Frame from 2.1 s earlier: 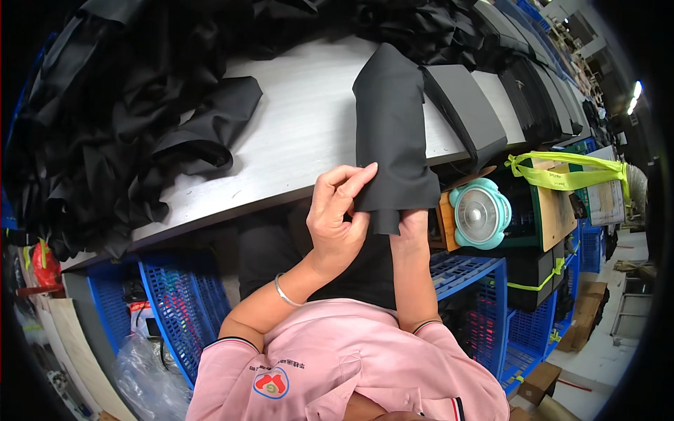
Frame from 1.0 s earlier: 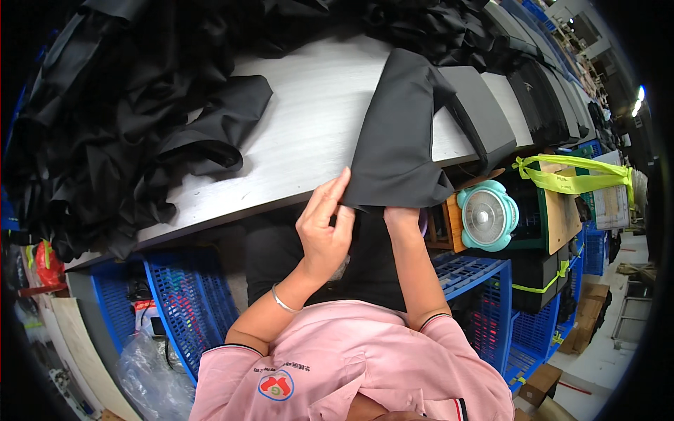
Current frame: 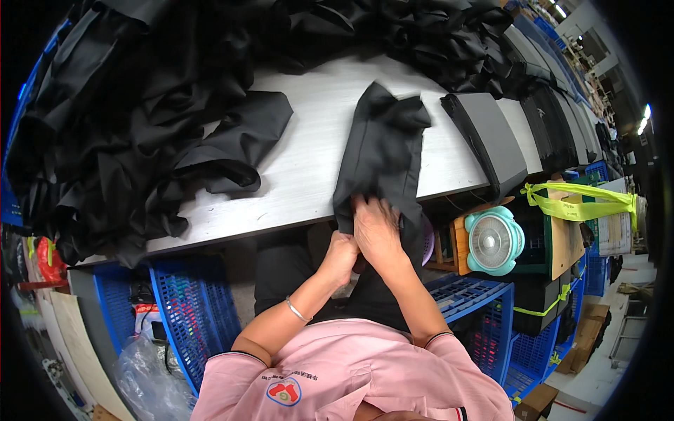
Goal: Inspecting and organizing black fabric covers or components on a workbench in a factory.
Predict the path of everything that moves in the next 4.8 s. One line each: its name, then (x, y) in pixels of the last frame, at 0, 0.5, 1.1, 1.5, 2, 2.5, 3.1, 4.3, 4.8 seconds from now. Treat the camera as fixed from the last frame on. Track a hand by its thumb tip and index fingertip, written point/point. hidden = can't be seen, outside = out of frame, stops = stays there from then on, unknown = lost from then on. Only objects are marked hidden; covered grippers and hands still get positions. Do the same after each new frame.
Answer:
black fabric cover with loop: (381, 158) (370, 162) (349, 205) (365, 245) (360, 259) (365, 253) (365, 250) (408, 258) (447, 344)
left hand: (364, 237)/(370, 238) (333, 232)/(305, 204) (316, 210)/(319, 197) (328, 229)/(341, 222) (325, 229)/(342, 233) (333, 228)/(346, 226) (355, 257)/(353, 247) (387, 253)/(396, 248) (378, 260)/(380, 254)
right hand: (359, 222)/(358, 200) (336, 218)/(344, 217) (342, 278)/(344, 269) (419, 238)/(418, 221) (390, 234)/(383, 229) (435, 229)/(427, 199) (395, 269)/(398, 245) (416, 299)/(422, 284) (418, 359)/(417, 358)

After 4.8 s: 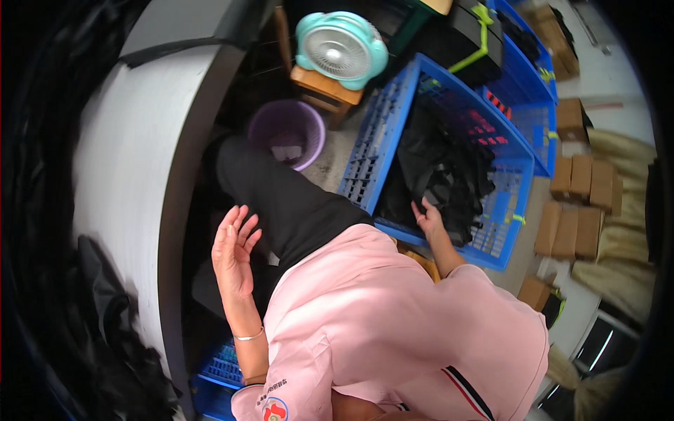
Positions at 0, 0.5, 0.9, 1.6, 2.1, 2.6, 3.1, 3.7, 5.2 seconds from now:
black fabric cover with loop: (105, 295) (105, 295) (104, 280) (180, 206) (166, 199) (125, 249) (203, 262) (260, 256) (173, 240)
left hand: (229, 224)/(236, 207) (137, 330)/(120, 335) (114, 312)/(110, 312) (265, 256)/(261, 256) (144, 234)/(149, 232) (73, 271)/(76, 265) (119, 270)/(126, 277) (197, 299)/(214, 261) (174, 250)/(178, 219)
right hand: (422, 196)/(422, 194) (393, 133)/(394, 120) (177, 271)/(160, 277) (143, 213)/(135, 210) (145, 209)/(138, 202) (191, 247)/(183, 232) (175, 227)/(166, 233) (215, 297)/(218, 297) (101, 161)/(101, 144)

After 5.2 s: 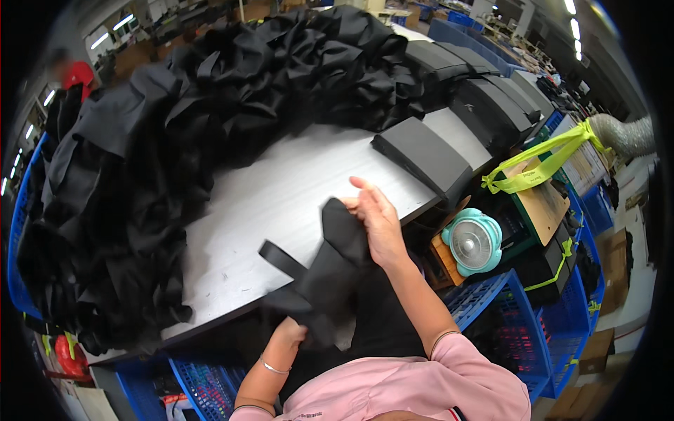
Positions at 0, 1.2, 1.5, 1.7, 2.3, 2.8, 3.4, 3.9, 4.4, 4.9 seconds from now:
black fabric cover with loop: (326, 276) (303, 219) (311, 222) (309, 221) (303, 226) (302, 199) stops
gray foam insert sheet: hidden hidden hidden hidden hidden (417, 151) (421, 148) (383, 243) (381, 285) (356, 282)
left hand: (313, 281)/(324, 266) (263, 268)/(258, 259) (273, 238)/(282, 225) (300, 248)/(311, 229) (310, 249)/(302, 240) (277, 240)/(253, 220) (301, 268)/(284, 250) (363, 273)/(385, 265) (388, 289)/(399, 273) (314, 256)/(298, 238)
right hand: (361, 191)/(354, 177) (373, 211)/(367, 211) (326, 234)/(319, 226) (330, 234)/(332, 225) (319, 244)/(323, 241) (351, 226)/(355, 199) (436, 175)/(439, 163) (390, 290)/(391, 283) (406, 324)/(409, 313) (383, 299)/(379, 279)

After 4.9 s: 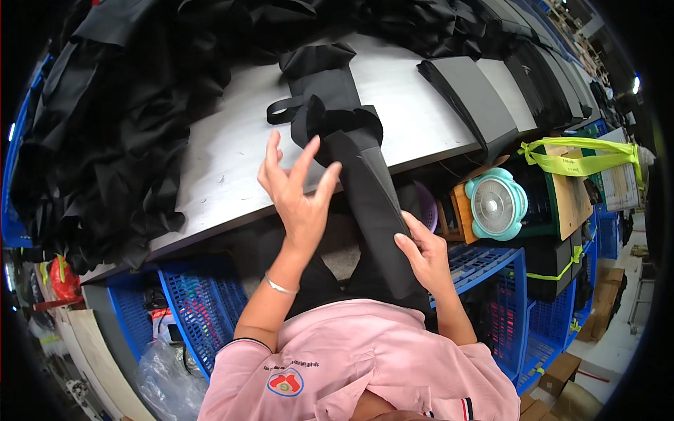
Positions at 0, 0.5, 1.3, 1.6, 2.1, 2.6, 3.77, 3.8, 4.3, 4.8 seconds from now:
black fabric cover with loop: (326, 95) (327, 91) (349, 100) (389, 131) (408, 138) (396, 136) (378, 130) (378, 135) (344, 133) (322, 148)
gray foam insert sheet: (376, 210) (366, 198) (360, 159) (373, 180) (394, 215) (401, 217) hidden hidden hidden hidden
left hand: (333, 170)/(318, 145) (321, 135)/(314, 121) (294, 145)/(324, 108) (364, 210)/(399, 196) (370, 225)/(360, 173) (379, 211)/(387, 170) (340, 208)/(349, 206) (345, 209)/(355, 216) (335, 213)/(318, 197) (287, 220)/(285, 202)
right hand: (398, 237)/(399, 213) (376, 224)/(380, 199) (357, 209)/(360, 174) (356, 198)/(358, 188) (422, 164)/(410, 150) (420, 171)/(401, 156) (351, 197)/(348, 175) (350, 201)/(348, 177) (331, 203)/(329, 188) (330, 205)/(325, 188)

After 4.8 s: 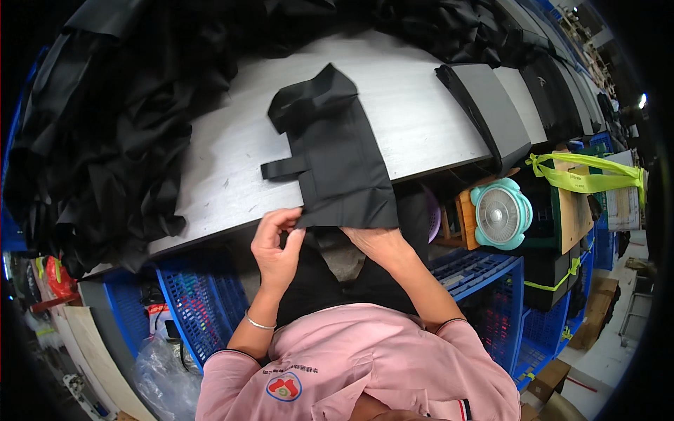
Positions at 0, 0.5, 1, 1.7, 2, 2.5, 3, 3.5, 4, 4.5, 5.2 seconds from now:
black fabric cover with loop: (337, 156) (328, 194) (364, 232) (337, 174) (337, 183) (383, 204) (495, 320) hidden hidden hidden hidden
gray foam insert sheet: hidden (321, 143) (374, 190) hidden hidden hidden hidden hidden hidden hidden hidden
black fabric cover: hidden hidden hidden hidden hidden hidden hidden hidden hidden (356, 98) (344, 129)
bunch of black fabric covers: hidden hidden hidden hidden hidden hidden hidden hidden (431, 23) (431, 84) (413, 105)
left hand: (295, 227)/(293, 208) (316, 216)/(311, 200) (336, 238)/(335, 218) (294, 168)/(282, 142) (349, 168)/(357, 133) (382, 213)/(382, 158) (308, 149)/(308, 138) (324, 160)/(324, 147) (330, 162)/(331, 147) (347, 148)/(353, 119) (324, 159)/(339, 135)
right hand: (339, 213)/(335, 195) (388, 270)/(384, 250) (383, 224)/(377, 213) (364, 192)/(359, 196) (384, 197)/(368, 189) (393, 236)/(394, 222) (486, 346)/(486, 339) (436, 171)/(436, 161) (408, 49)/(407, 45) (387, 168)/(370, 154) (393, 198)/(390, 190)

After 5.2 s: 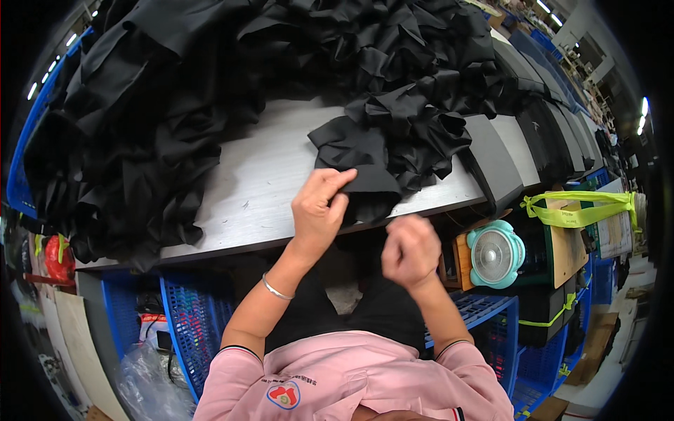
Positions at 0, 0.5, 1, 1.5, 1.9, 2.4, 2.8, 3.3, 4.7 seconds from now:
black fabric cover: (356, 168) (362, 217) (368, 242) (373, 219) (359, 203) (301, 226) (345, 242) (349, 286) (317, 267)
left hand: (336, 193)/(352, 172) (380, 290)/(394, 276) (321, 205)/(319, 194) (345, 243)/(305, 212) (324, 239)/(326, 237) (261, 159)/(266, 160) (336, 224)/(332, 227) (330, 258)/(350, 252) (293, 256)/(287, 226)
right hand: (394, 229)/(391, 222) (342, 155)/(332, 146) (324, 178)/(323, 150) (336, 155)/(326, 150) (330, 155)/(325, 144) (321, 288)/(307, 271) (347, 235)/(339, 215) (330, 225)/(332, 239) (350, 189)/(339, 202)

